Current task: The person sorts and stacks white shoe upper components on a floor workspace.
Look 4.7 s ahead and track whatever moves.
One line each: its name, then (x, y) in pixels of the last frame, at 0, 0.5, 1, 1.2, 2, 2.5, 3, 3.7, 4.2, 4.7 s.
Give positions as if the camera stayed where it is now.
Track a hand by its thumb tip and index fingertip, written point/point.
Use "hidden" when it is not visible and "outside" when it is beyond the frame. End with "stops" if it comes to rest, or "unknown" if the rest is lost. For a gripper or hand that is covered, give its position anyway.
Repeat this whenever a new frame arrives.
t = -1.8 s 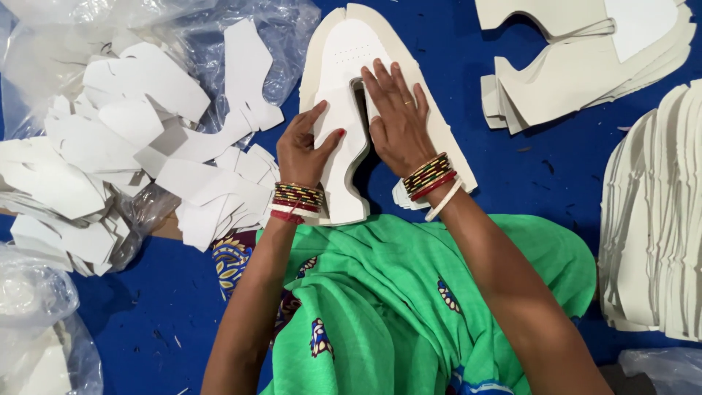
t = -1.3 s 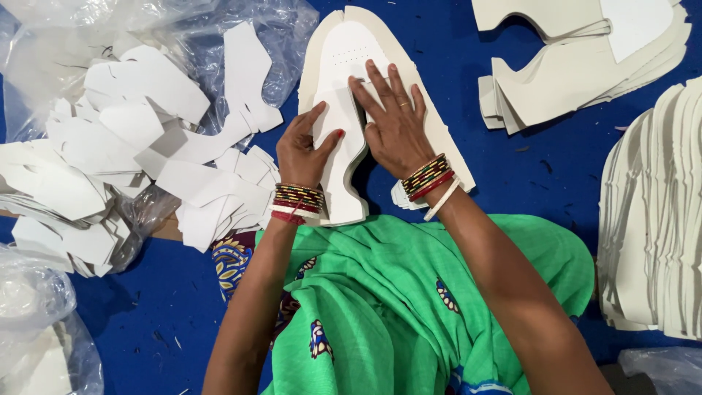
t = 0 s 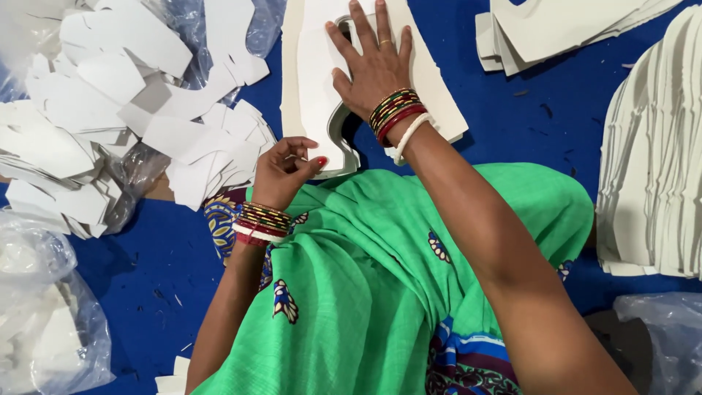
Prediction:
white curved side lining piece: (318, 101) (317, 99) (289, 106) (252, 125) stops
white curved side lining piece: (230, 31) (230, 31) (230, 31) (230, 31) (224, 13) (246, 27) (203, 56) (342, 6) (420, 53) (406, 51)
white curved side lining piece: hidden hidden hidden hidden hidden hidden hidden (288, 52) (272, 52) (269, 65)
left hand: (322, 165)/(315, 148) (326, 163)/(316, 150) (360, 112)/(318, 61) (380, 126)/(330, 75) (255, 37)/(224, 36) (263, 45)/(252, 41) (235, 88)/(214, 59) (279, 92)/(256, 60) (269, 57)/(261, 34) (340, 25)/outside
right hand: (339, 72)/(330, 22) (337, 71)/(329, 20) (335, 65)/(329, 21) (314, 72)/(308, 25) (303, 71)/(295, 12) (303, 72)/(294, 15) (246, 70)/(249, 41) (365, 24)/(371, 15) (441, 62)/(452, 30) (431, 57)/(447, 19)

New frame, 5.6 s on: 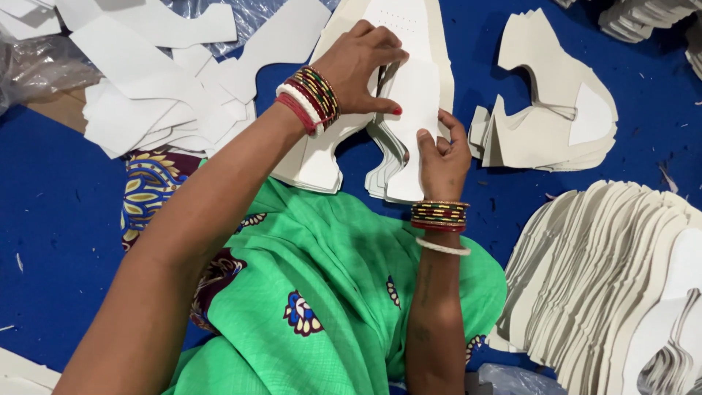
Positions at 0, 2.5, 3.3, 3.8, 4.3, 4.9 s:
white curved side lining piece: (415, 115) (413, 120) (413, 121) (410, 127) (420, 114) (426, 154)
right hand: (422, 133)/(438, 113) (416, 181)/(420, 168) (409, 177)/(419, 173) (367, 189)/(417, 164) (372, 184)/(413, 163) (384, 196)/(419, 179)

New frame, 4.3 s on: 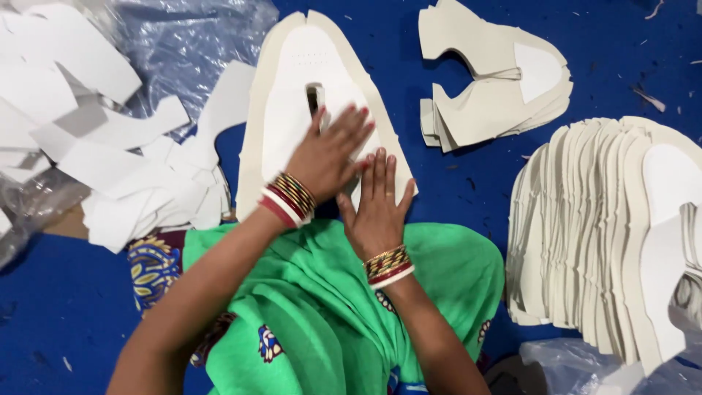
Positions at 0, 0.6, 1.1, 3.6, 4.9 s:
white curved side lining piece: (353, 115) (375, 148) (375, 148) hidden hidden
cream shoe upper with white toe patch: (505, 82) (505, 82) (500, 94) (326, 91) (326, 91)
white curved side lining piece: (115, 172) (115, 172) (115, 172) (103, 165) (289, 130)
left hand: (362, 161)/(368, 114) (377, 141)/(368, 90) (276, 156)/(287, 127) (65, 156)/(75, 134) (282, 119)/(279, 93)
right hand: (345, 193)/(376, 159) (358, 199)/(387, 171) (471, 127)/(487, 134) unknown

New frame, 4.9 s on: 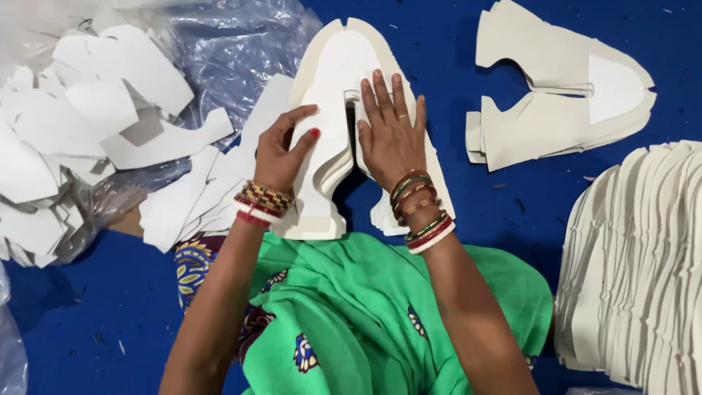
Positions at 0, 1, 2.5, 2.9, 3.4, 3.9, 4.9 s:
white curved side lining piece: (324, 143) (329, 149) (329, 156) (327, 152) (326, 152) (329, 147) (321, 160)
left hand: (317, 132)/(315, 106) (325, 146)/(319, 117) (331, 155)/(320, 120) (313, 210)/(317, 192) (312, 209)/(314, 195) (321, 200)/(302, 191) (361, 153)/(342, 104)
right hand: (363, 121)/(365, 78) (364, 121)/(367, 78) (345, 127)/(337, 89) (346, 121)/(332, 88) (344, 119)/(332, 88) (345, 119)/(331, 85) (374, 125)/(370, 99)

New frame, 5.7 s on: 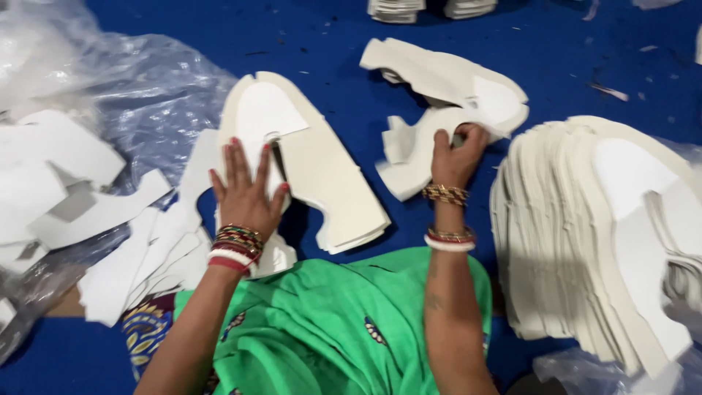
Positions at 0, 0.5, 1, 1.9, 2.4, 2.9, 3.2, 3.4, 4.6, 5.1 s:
cream shoe upper with white toe patch: (455, 108) (271, 166) (426, 85) (408, 104) stops
white curved side lining piece: (97, 214) (97, 214) (97, 214) (61, 205) (315, 135) (322, 135) (315, 137) (312, 139) (298, 140) (292, 137)
left hand: (286, 184)/(265, 143) (184, 198)/(206, 165) (170, 216)/(173, 208) (50, 225)/(49, 229) (220, 169)/(217, 150) (255, 132)/(257, 102) (259, 127)/(261, 102) (258, 126)/(264, 101) (301, 147)/(269, 95) unknown
right hand: (445, 132)/(460, 135) (368, 209)/(387, 178) (452, 102)/(450, 86) (252, 217)/(259, 171) (320, 154)/(320, 135) (326, 145)/(335, 122) (324, 146)/(334, 124) (324, 146)/(332, 123) (317, 184)/(320, 120) (339, 190)/(334, 172)

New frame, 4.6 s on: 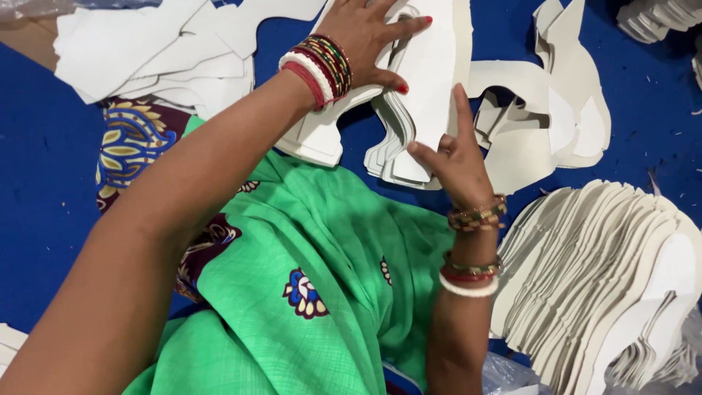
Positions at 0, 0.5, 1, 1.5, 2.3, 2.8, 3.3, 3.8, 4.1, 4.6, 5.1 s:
white curved side lining piece: (269, 11) (269, 11) (269, 11) (269, 11) (269, 11) (269, 11) (269, 11) outside outside outside (472, 73)
cream shoe upper with white toe patch: (526, 126) (526, 126) (526, 126) (526, 126) (518, 142) (667, 61) (394, 43) (380, 23) stops
white curved side lining piece: (428, 88) (429, 81) (426, 87) (423, 77) (416, 105) (416, 105) hidden hidden hidden hidden hidden
right hand: (413, 143)/(457, 87) (418, 160)/(422, 139) (404, 163)/(432, 157) (360, 126)/(422, 91) (546, 158)/(554, 166) outside (446, 62)/(468, 40) (373, 25)/outside (378, 23)/outside (421, 10)/outside (475, 89)/(485, 64)

